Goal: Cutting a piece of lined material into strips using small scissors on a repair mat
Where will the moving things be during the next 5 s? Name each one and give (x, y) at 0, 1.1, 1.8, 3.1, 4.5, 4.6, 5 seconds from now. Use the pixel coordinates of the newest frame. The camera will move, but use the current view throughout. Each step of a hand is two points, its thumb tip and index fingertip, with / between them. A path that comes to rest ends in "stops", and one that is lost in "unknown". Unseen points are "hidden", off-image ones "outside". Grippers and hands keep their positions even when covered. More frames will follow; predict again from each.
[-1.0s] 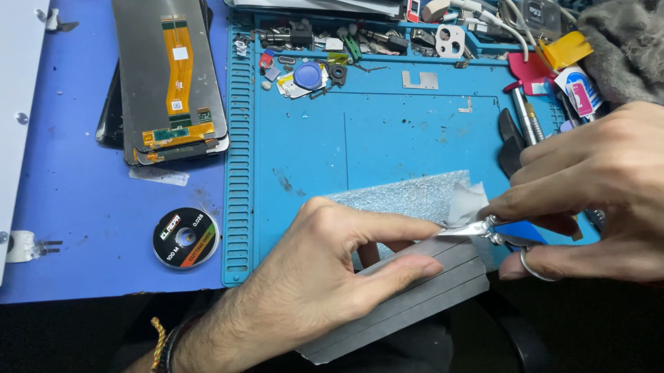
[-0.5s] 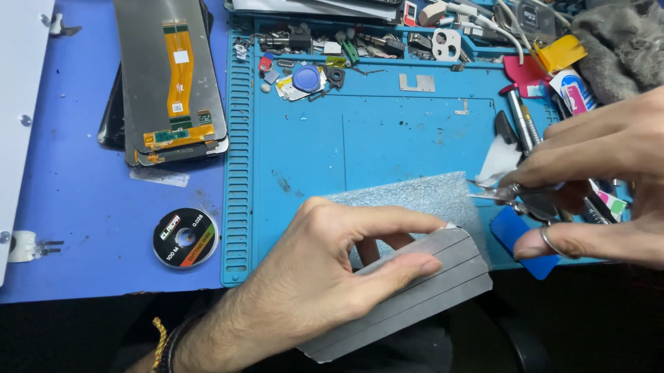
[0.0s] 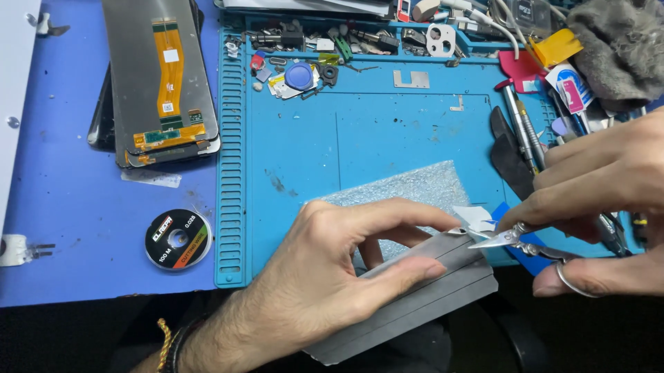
gray lined sheet: (407, 298) (414, 297) (408, 280) (376, 305) (507, 169) (511, 164) (425, 219)
small metal scissors: (521, 239) (515, 221) (487, 196) (446, 214) hidden hidden (541, 158)
white film scrap: (474, 218) (470, 200) (446, 161) (397, 187) hidden hidden (524, 123)
left hand: (441, 264)/(454, 233) (450, 267)/(451, 246) (418, 234)/(420, 208) (387, 215)/(371, 219) (331, 171)/(365, 129) (358, 188)/(376, 136) (310, 173)/(289, 92)
right hand: (533, 283)/(496, 238) (521, 265)/(491, 217) (456, 236)/(452, 207) (422, 253)/(413, 229) unknown

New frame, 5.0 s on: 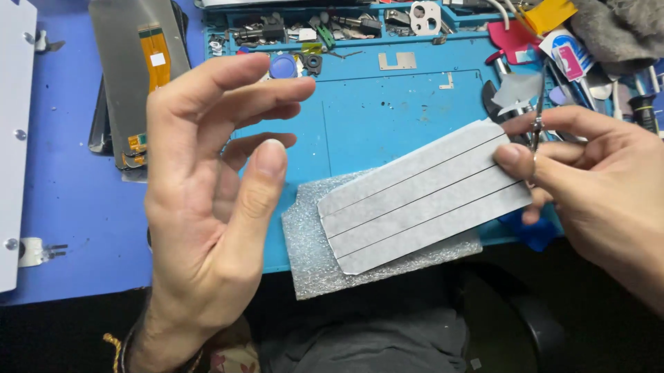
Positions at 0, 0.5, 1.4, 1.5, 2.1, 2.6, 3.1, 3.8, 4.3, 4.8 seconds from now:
gray lined sheet: (423, 199) (409, 202) stops
small metal scissors: (537, 126) (480, 191) (484, 201) (520, 170) (620, 85) (622, 78) (622, 78) (622, 78) hidden hidden
white film scrap: (516, 91) hidden hidden hidden hidden hidden hidden hidden (581, 36) (526, 54)
left hand: (273, 147)/(251, 71) (377, 211)/(367, 118) (351, 174)/(356, 173) (353, 189)/(359, 176) (361, 205)/(366, 227) (433, 321)/(446, 302) (406, 287)/(407, 281) (414, 280)/(406, 293) (409, 317)/(420, 293) (410, 326)/(390, 266)
right hand: (495, 151)/(505, 135) (474, 209)/(471, 184) (493, 218)/(512, 163) (518, 206)/(549, 149) outside (468, 316)/(453, 320) (554, 301)/(503, 291) (580, 305)/(578, 294) (583, 43)/(593, 24) (537, 60)/(541, 52)

